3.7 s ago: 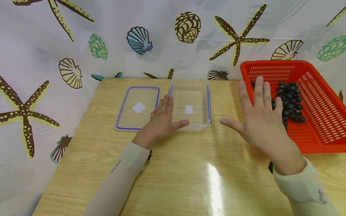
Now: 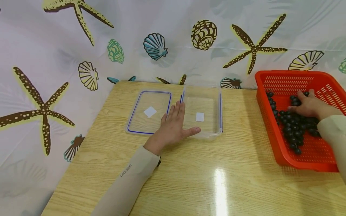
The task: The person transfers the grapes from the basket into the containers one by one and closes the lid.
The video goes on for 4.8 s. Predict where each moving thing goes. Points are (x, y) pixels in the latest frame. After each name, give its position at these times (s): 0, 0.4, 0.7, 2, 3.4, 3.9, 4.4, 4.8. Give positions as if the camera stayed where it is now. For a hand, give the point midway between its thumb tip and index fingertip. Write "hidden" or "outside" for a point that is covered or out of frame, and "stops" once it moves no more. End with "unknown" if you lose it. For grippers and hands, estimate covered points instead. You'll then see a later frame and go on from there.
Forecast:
bunch of black grapes: hidden hidden hidden (313, 111) (265, 91) (238, 94) (217, 97) (200, 105)

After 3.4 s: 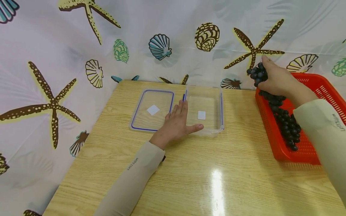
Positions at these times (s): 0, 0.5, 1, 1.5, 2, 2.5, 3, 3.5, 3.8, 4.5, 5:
bunch of black grapes: (267, 87) (244, 89) (225, 92) (209, 100) (202, 109) (198, 110) (197, 110) (195, 109) (194, 108) stops
right hand: (243, 73) (222, 74) (203, 77) (189, 85) (185, 92) (184, 94) (186, 93) (186, 101) stops

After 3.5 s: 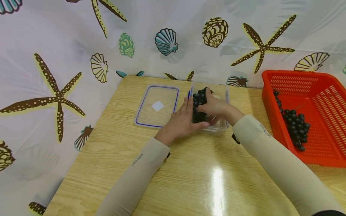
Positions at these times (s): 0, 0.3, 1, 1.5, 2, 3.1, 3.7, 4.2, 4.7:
bunch of black grapes: (297, 128) (297, 128) (297, 128) (297, 128) (297, 128) (297, 128) (297, 128) (301, 124) (305, 120)
right hand: (191, 98) (193, 98) (190, 96) (191, 96) (190, 99) (230, 79) unknown

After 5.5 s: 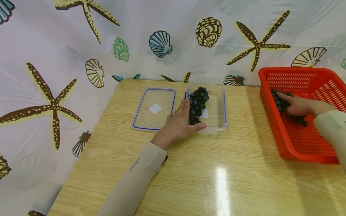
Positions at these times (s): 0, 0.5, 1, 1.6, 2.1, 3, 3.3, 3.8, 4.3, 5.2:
bunch of black grapes: (290, 110) (286, 104) (283, 102) (283, 103) (283, 103) (290, 108) (290, 106) (290, 107) (299, 111) (305, 81)
right hand: (261, 103) (261, 103) (263, 101) (260, 103) (262, 100) (262, 107) (262, 104) (262, 106) (264, 111) (264, 84)

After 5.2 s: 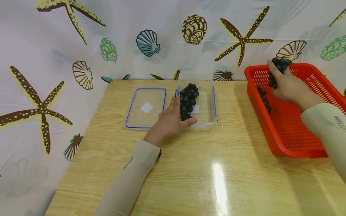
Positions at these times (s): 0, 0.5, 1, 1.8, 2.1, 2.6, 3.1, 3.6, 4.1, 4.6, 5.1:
bunch of black grapes: (279, 74) (249, 70) (219, 75) (205, 91) (204, 94) (203, 97) (203, 98) (203, 100) stops
right hand: (250, 79) (225, 76) (199, 80) (184, 90) (183, 93) (181, 95) (182, 93) (186, 94) (186, 95) (196, 90) (195, 92)

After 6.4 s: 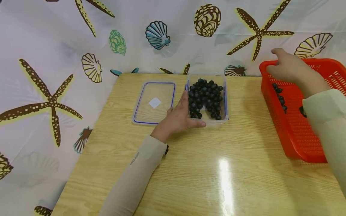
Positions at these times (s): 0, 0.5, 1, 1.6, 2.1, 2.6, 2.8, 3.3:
bunch of black grapes: (280, 98) (281, 99) (286, 105) (293, 83) (288, 69) (245, 76) (224, 82) (195, 94)
right hand: (250, 63) (250, 93) (253, 97) (269, 73) (264, 60) (224, 64) (206, 69) (184, 81)

